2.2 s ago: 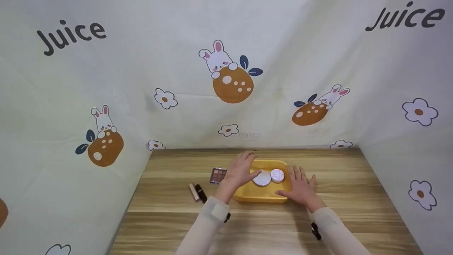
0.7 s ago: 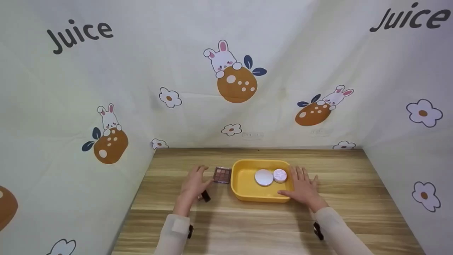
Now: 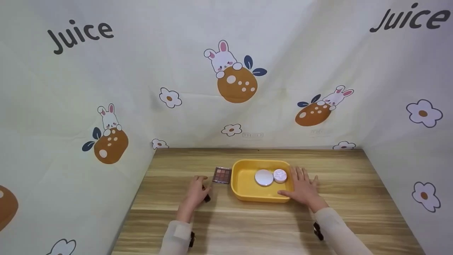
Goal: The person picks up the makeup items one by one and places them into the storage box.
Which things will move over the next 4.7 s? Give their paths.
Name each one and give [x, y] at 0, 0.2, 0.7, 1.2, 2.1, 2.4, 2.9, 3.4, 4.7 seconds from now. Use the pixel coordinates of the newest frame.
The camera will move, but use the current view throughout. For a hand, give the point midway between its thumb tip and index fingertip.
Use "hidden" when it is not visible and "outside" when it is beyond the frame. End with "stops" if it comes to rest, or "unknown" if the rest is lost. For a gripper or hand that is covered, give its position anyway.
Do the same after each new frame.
black lipstick tube: [206, 196] [206, 196] [206, 196] [207, 192] [210, 189] [211, 189] [212, 190] [215, 184] [240, 173]
left hand: [206, 185] [205, 188] [204, 190] [204, 191] [204, 188] [204, 189] [206, 191] [211, 184] [238, 174]

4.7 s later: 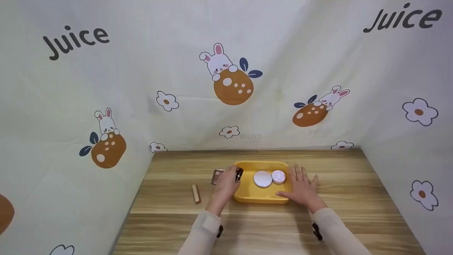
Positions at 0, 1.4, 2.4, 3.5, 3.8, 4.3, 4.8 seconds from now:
black lipstick tube: [239, 175] [266, 183] [274, 190] [271, 196] stops
left hand: [236, 176] [263, 186] [273, 194] [267, 193] [265, 191] [260, 188] [252, 183]

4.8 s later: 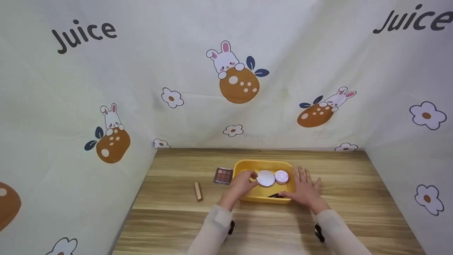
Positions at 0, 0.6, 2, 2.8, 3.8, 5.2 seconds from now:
rose-gold lipstick tube: [198, 191] [198, 191] [198, 191] [198, 189] [198, 188] [221, 171]
left hand: [255, 183] [232, 177] [195, 184] [196, 190] [195, 189] [219, 173]

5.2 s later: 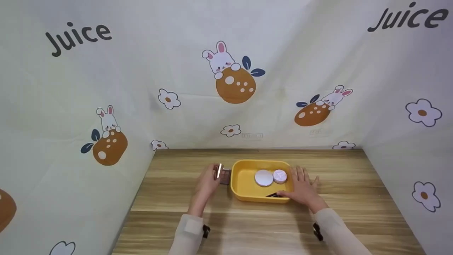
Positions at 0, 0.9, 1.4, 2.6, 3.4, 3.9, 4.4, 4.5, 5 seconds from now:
rose-gold lipstick tube: [219, 171] [242, 172] [251, 176] [266, 183] [265, 191] [263, 191] stops
left hand: [217, 173] [239, 175] [248, 179] [262, 187] [263, 190] [258, 192] [261, 191] [261, 190] [257, 185]

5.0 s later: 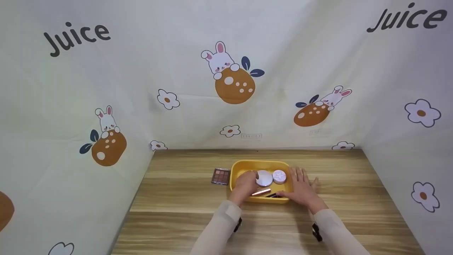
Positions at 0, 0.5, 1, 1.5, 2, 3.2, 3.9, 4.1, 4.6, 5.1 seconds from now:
eyeshadow palette: [221, 176] [221, 176] [221, 176] [221, 176] [221, 176] [221, 176] [222, 175] [222, 172] [223, 166] [234, 166]
left hand: [256, 185] [250, 175] [242, 169] [230, 169] [225, 171] [221, 179] [221, 179] [221, 175] [223, 170] [234, 171]

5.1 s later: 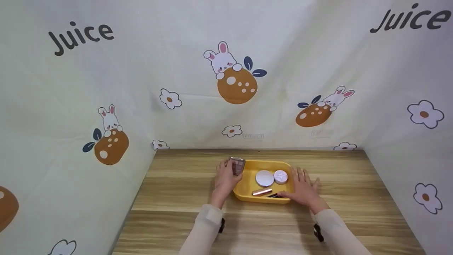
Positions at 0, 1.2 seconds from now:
eyeshadow palette: [236, 166] [247, 179]
left hand: [235, 170] [246, 181]

